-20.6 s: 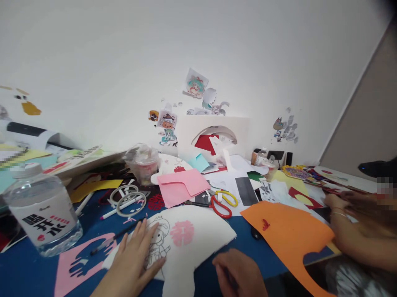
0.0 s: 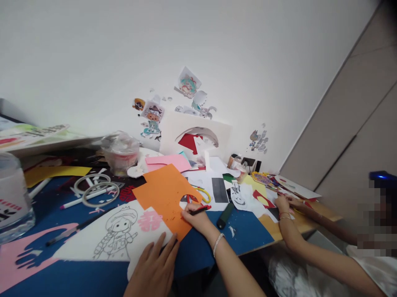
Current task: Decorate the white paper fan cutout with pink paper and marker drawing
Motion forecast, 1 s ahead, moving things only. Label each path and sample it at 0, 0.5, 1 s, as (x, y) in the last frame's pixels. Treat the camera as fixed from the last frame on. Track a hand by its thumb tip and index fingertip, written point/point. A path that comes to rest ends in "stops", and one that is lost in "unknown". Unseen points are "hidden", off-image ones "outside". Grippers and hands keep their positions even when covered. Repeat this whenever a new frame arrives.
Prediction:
black marker with red end: (200, 210) (217, 218) (204, 240)
right hand: (182, 212)/(187, 218) (195, 210)/(188, 213) (205, 212)/(202, 212)

